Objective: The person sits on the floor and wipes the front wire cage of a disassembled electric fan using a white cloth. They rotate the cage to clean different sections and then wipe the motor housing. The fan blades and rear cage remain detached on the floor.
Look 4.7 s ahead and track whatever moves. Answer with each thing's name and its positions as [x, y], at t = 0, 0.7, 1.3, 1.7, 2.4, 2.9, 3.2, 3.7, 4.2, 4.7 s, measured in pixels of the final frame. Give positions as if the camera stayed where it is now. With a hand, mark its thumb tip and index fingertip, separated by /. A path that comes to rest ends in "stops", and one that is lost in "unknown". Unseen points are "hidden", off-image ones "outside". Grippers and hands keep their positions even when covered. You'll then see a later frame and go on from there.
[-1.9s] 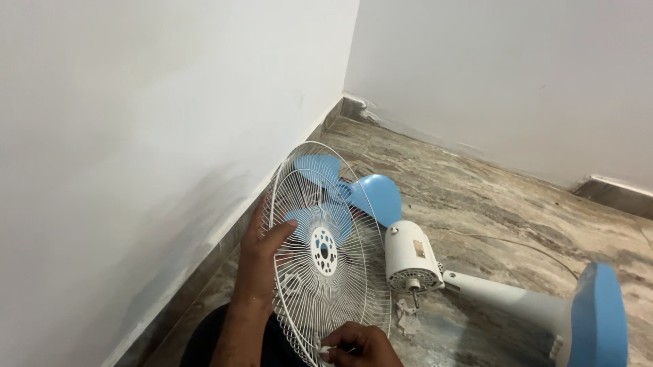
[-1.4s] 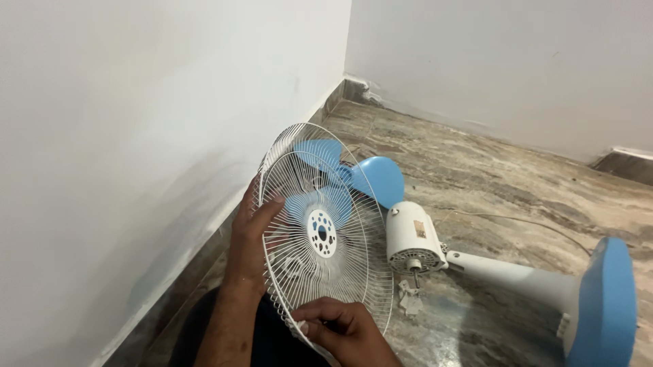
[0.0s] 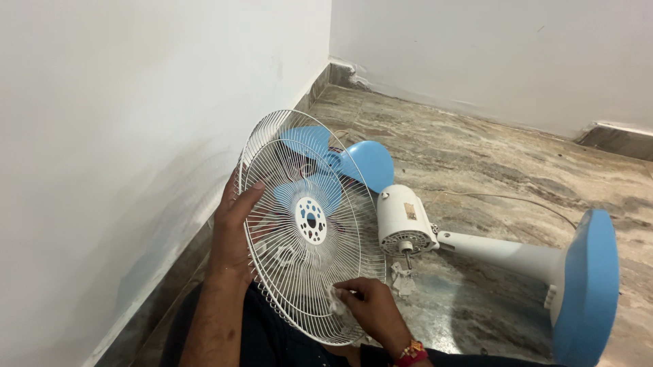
white wire fan cage: [310, 220] [310, 222] [308, 215] [309, 216] [308, 228] [307, 239] [321, 192] outside outside outside
white wiping cloth: [338, 302] [335, 309] [344, 290] [357, 293] [363, 300] [357, 304] [422, 292] [468, 274] [624, 346] outside
left hand: [257, 184]/[256, 163] [256, 187]/[257, 165] [261, 193]/[248, 165] [260, 197]/[250, 168] [250, 209]/[237, 168] [229, 219]/[199, 160] [149, 215]/[120, 157] [618, 167]/[551, 65] outside outside
right hand: [341, 296]/[336, 287] [340, 323]/[334, 314] [349, 292]/[348, 282] [362, 292]/[361, 285] [362, 302]/[360, 289] [363, 306]/[356, 290] [439, 293]/[429, 279] [485, 293]/[480, 276] outside outside

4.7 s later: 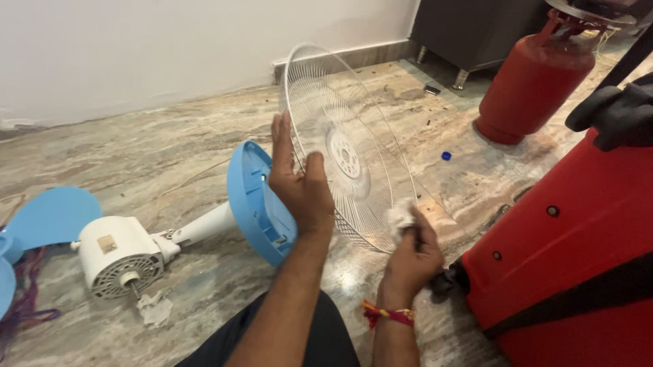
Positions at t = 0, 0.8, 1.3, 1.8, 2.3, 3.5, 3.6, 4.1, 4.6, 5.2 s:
white wire fan cage: [347, 153] [384, 207] stops
white wiping cloth: [400, 218] [353, 268] [360, 261] [355, 225] [233, 218] [155, 268] [152, 271] [157, 268] [184, 244] [199, 228]
white fan motor and stand with blue base: [202, 226] [202, 226] [202, 226] [202, 226] [202, 226] [202, 226] [202, 226] [202, 226] [230, 224] [239, 227]
left hand: [312, 158]/[284, 114] [336, 200]/[319, 215] [332, 206]/[324, 219] [335, 208]/[339, 206] [208, 210]/[202, 212] [59, 306]/[75, 301] [54, 331]/[70, 322] outside/[79, 347] [100, 243]/[111, 263] [138, 251]/[137, 258]
right hand: [411, 228]/[416, 211] [352, 258]/[357, 248] [369, 256]/[368, 244] [362, 227]/[356, 215] [230, 216]/[229, 206] [152, 261]/[155, 261] [151, 262]/[155, 262] [156, 261]/[157, 261] [187, 235]/[189, 231] [204, 219]/[207, 213]

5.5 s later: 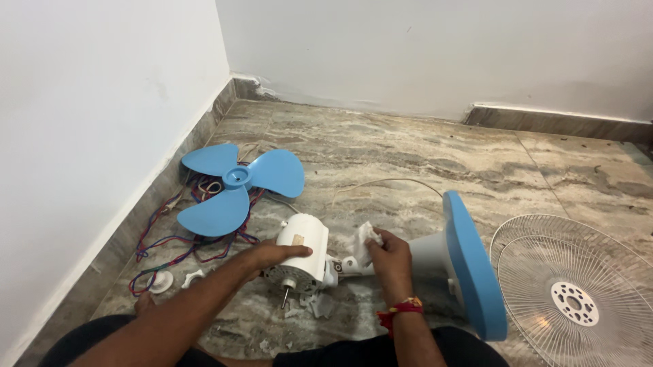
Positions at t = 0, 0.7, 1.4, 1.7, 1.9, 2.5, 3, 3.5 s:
white wiping cloth: [365, 243] [333, 272] [348, 276] [311, 263] [299, 256] [289, 243] hidden hidden
left hand: [307, 253]/[297, 254] [309, 268]/[302, 259] [309, 265]/[293, 260] [303, 252]/[292, 262] [296, 248]/[292, 258] [292, 249]/[287, 257] [292, 241]/[281, 248] [295, 245]/[282, 250]
right hand: [367, 239]/[371, 228] [339, 271]/[337, 257] [351, 272]/[354, 263] [319, 267]/[322, 253] [296, 268]/[307, 246] [288, 248]/[301, 225] [279, 289]/[302, 253] [279, 280]/[303, 250]

